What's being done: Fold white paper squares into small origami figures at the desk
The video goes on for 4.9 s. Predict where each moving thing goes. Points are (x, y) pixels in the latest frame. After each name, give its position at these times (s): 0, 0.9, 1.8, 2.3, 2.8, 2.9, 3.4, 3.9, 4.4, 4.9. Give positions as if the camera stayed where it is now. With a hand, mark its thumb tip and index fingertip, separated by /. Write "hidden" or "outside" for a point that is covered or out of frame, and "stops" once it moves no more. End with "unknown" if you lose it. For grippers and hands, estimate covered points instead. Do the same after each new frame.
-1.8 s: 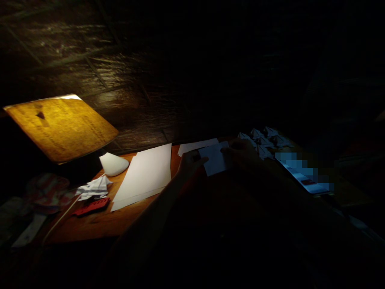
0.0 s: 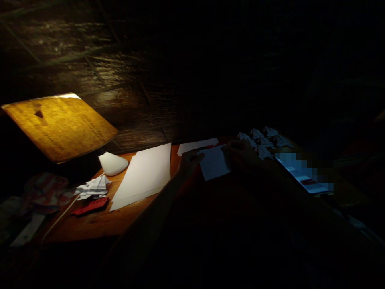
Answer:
white folded paper sheet: (214, 163) (214, 162) (212, 160) (212, 165) (215, 177) (215, 177) (216, 178) (218, 186) (220, 185) (213, 177)
left hand: (207, 153)/(202, 161) (205, 152)/(202, 158) (204, 152)/(201, 156) (205, 155)/(202, 157) (211, 164)/(208, 166) (213, 168)/(210, 168) (212, 164)/(209, 165) (215, 168)/(213, 169) (215, 167)/(214, 168) (208, 161)/(206, 162)
right hand: (223, 147)/(226, 152) (221, 149)/(223, 151) (222, 149)/(225, 150) (219, 157)/(223, 157) (218, 164)/(222, 165) (217, 165)/(221, 166) (217, 164)/(221, 165) (218, 167)/(217, 168) (216, 166)/(218, 169) (219, 162)/(220, 164)

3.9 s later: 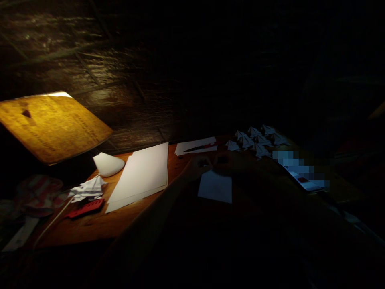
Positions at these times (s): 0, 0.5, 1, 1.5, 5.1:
white folded paper sheet: (215, 185) (218, 184) (211, 176) (209, 172) (206, 158)
left hand: (213, 168)/(210, 168) (213, 166)/(212, 167) (206, 160)/(203, 161) (203, 157)/(201, 159) (199, 151)/(194, 157)
right hand: (215, 167)/(215, 167) (213, 165)/(216, 168) (216, 161)/(218, 163) (217, 155)/(220, 159) (224, 141)/(215, 148)

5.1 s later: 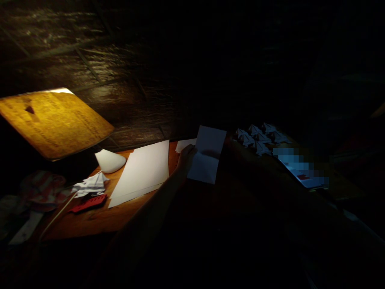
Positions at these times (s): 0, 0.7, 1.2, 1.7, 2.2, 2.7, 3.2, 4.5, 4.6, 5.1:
white folded paper sheet: (207, 155) (216, 168) (213, 167) (212, 168) (211, 170) (211, 170) (211, 173) (213, 166) (213, 166) (212, 172)
left hand: (199, 148)/(194, 154) (203, 150)/(202, 150) (199, 146)/(202, 145) (193, 143)/(199, 143) (197, 147)/(196, 147) (195, 155)/(196, 146) (194, 158)/(197, 148) (207, 153)/(205, 153) (208, 153)/(206, 152) (201, 145)/(198, 153)
right hand: (224, 138)/(215, 146) (216, 155)/(215, 151) (217, 157)/(214, 145) (218, 155)/(210, 148) (219, 157)/(210, 150) (217, 159)/(215, 155) (212, 159)/(211, 159) (215, 154)/(220, 156) (215, 154)/(220, 156) (214, 160)/(217, 161)

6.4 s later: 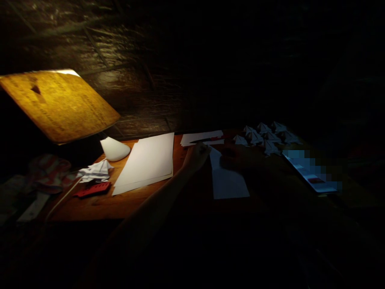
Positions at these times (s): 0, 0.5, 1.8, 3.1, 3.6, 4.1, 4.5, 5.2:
left hand: (210, 148)/(206, 152) (211, 159)/(208, 151) (212, 159)/(211, 152) (214, 167)/(213, 156) (214, 168)/(212, 156) (214, 168)/(211, 155) (214, 168)/(213, 153) (214, 168)/(212, 150)
right hand: (223, 158)/(220, 153) (220, 161)/(216, 153) (221, 167)/(217, 160) (220, 171)/(216, 161) stops

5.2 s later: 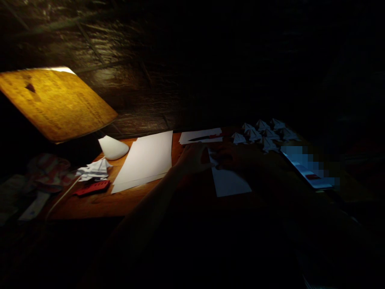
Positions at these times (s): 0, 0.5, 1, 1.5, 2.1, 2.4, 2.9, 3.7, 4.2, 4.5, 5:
white folded paper sheet: (227, 177) (228, 178) (227, 177) (227, 177) (227, 177) (227, 177) (227, 177) (228, 176) (222, 174) (222, 173) (221, 171)
left hand: (213, 165)/(210, 148) (213, 165)/(213, 152) (212, 164)/(212, 153) (215, 164)/(213, 153) (214, 163)/(212, 152) (214, 163)/(213, 152) (214, 164)/(217, 154) (214, 162)/(217, 155) (214, 164)/(218, 153) (214, 163)/(217, 153) (213, 164)/(222, 156)
right hand: (219, 169)/(213, 159) (218, 168)/(213, 160) (221, 161)/(213, 159) (221, 160)/(214, 158) (224, 159)/(217, 156) (225, 159)/(218, 157) (231, 157)/(218, 157) (241, 162)/(230, 164) (229, 173)/(232, 169) (223, 184)/(229, 165) (216, 178)/(229, 170)

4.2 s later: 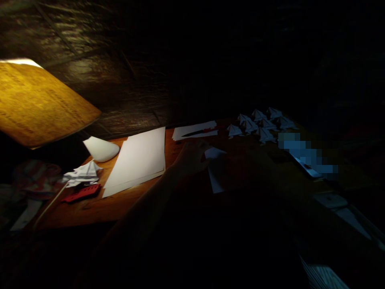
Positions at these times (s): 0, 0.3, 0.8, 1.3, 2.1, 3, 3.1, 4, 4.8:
left hand: (210, 159)/(213, 147) (209, 158)/(213, 148) (209, 159)/(218, 151) (209, 159)/(218, 151) (209, 159)/(212, 147) (209, 159)/(205, 144) (209, 159)/(204, 144) (211, 162)/(214, 149) (209, 162)/(220, 150)
right hand: (226, 168)/(229, 163) (219, 180)/(225, 160) (212, 174)/(225, 164) (206, 174)/(222, 163) (208, 174)/(223, 159) (212, 173)/(222, 162) (212, 174)/(221, 161) (214, 175)/(222, 163) (214, 173)/(220, 159)

